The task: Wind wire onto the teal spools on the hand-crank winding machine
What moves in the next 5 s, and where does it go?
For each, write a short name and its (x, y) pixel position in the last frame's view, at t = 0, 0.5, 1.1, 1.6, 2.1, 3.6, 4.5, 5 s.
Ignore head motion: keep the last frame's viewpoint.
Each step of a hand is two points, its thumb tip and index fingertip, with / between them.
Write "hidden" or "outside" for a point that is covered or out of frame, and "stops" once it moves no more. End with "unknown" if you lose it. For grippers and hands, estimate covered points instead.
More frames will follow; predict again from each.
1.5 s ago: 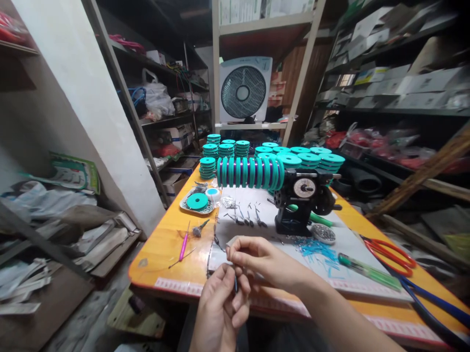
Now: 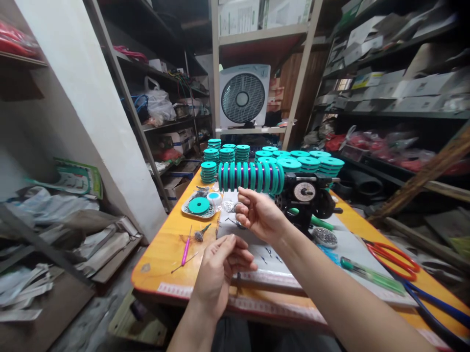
thin line rig with dark weight and blue sleeve: (239, 276) (240, 294) (238, 295) (237, 296) (233, 295) (235, 238) (244, 253) (245, 257)
left hand: (237, 235)/(246, 246) (242, 258)/(249, 266) (234, 246)/(236, 255) (227, 251)/(228, 257) (226, 259)/(219, 243) (236, 246)/(251, 257) (242, 322)/outside unknown
right hand: (239, 189)/(246, 202) (238, 189)/(246, 203) (241, 189)/(248, 203) (254, 195)/(247, 202) (247, 205)/(241, 203) (247, 209)/(239, 222) (245, 224)/(247, 238) (246, 225)/(247, 239)

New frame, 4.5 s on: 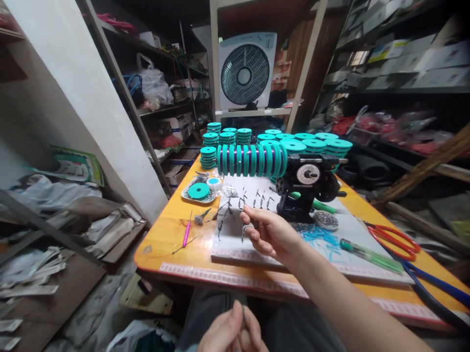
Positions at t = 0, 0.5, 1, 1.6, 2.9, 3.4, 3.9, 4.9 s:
thin line rig with dark weight and blue sleeve: (242, 235) (243, 238) (248, 230) (245, 232) (247, 295) (247, 305) (244, 293) (244, 270)
right hand: (244, 207)/(246, 220) (245, 208)/(246, 221) (245, 206)/(233, 221) (244, 210)/(234, 222) (249, 200)/(254, 216) (252, 200)/(257, 215) (253, 197)/(257, 213) (249, 182)/(261, 196)

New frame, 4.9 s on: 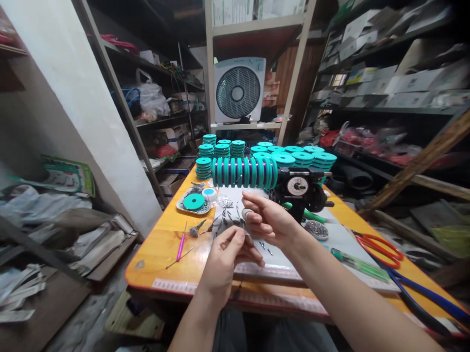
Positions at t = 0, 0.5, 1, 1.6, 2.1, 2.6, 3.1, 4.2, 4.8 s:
thin line rig with dark weight and blue sleeve: (239, 284) (245, 316) (239, 302) (236, 308) (232, 284) (242, 287) (239, 237) (242, 284) (230, 282)
left hand: (246, 229)/(252, 242) (247, 273)/(255, 297) (240, 283)/(249, 298) (238, 287)/(243, 297) (233, 287)/(236, 302) (229, 253)/(234, 241) (244, 223)/(250, 234) (241, 273)/(240, 282) unknown
right hand: (243, 194)/(254, 208) (243, 190)/(254, 206) (245, 190)/(255, 207) (239, 222)/(229, 234) (232, 279)/(234, 285) (245, 276)/(245, 288) (245, 198)/(235, 209) (240, 274)/(239, 275) (326, 187)/(339, 171)

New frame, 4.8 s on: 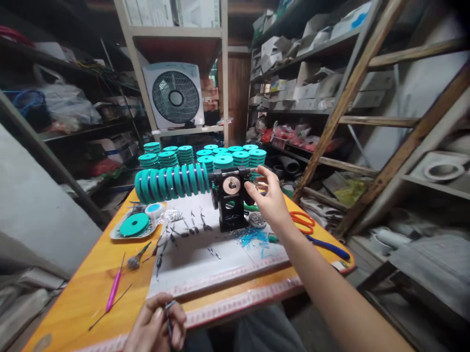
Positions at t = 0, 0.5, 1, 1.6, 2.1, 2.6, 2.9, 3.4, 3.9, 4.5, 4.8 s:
thin line rig with dark weight and blue sleeve: (150, 324) (143, 323) hidden hidden (137, 329) stops
thin line rig with dark weight and blue sleeve: (205, 224) (205, 224) (205, 224) (221, 225) (200, 284) outside outside (209, 271) (210, 269) (217, 339) (212, 337)
right hand: (246, 186)/(256, 169) (245, 185)/(257, 168) (247, 185)/(258, 169) (221, 216)/(212, 214) (182, 244)/(187, 266) (187, 242)/(197, 261) (187, 241)/(196, 262) (185, 243)/(177, 263) (186, 242)/(183, 263) (190, 235)/(199, 256) (192, 237)/(201, 255)

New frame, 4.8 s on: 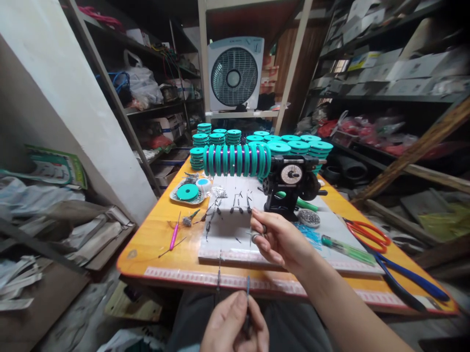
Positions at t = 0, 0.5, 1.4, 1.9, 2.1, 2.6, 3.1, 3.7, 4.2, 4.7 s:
thin line rig with dark weight and blue sleeve: (248, 303) (250, 290) (251, 267) (252, 271) (251, 284) (247, 284) (243, 289) (246, 288) (243, 277) (245, 271)
left hand: (245, 290)/(256, 323) (248, 283)/(263, 307) (249, 229)/(259, 233) (253, 243)/(264, 263) (252, 254)/(266, 274) (252, 268)/(259, 287) (246, 265)/(256, 287) (246, 268)/(263, 285) (250, 265)/(258, 287) (253, 266)/(257, 289)
right hand: (252, 212)/(258, 230) (255, 208)/(263, 228) (242, 217)/(245, 240) (249, 200)/(260, 218) (250, 199)/(261, 218) (252, 199)/(260, 219) (243, 264)/(243, 267) (246, 266)/(244, 271) (246, 261)/(246, 267) (247, 256)/(246, 264)

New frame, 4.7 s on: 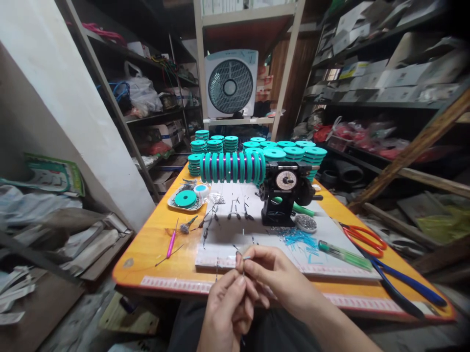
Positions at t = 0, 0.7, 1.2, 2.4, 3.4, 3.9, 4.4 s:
thin line rig with dark weight and blue sleeve: (242, 279) (250, 279) (247, 282) (239, 275) (256, 234) (253, 252) (249, 272)
left hand: (248, 273)/(253, 297) (244, 224)/(257, 233) (242, 238)/(256, 255) (244, 257)/(244, 260) (242, 266)/(230, 248) (257, 276)/(252, 252) (232, 263)/(222, 238)
right hand: (242, 263)/(242, 271) (261, 221)/(252, 225) (246, 189)/(254, 202) (237, 252)/(238, 258) (253, 207)/(254, 220) (243, 202)/(237, 194) (229, 204)/(229, 218)

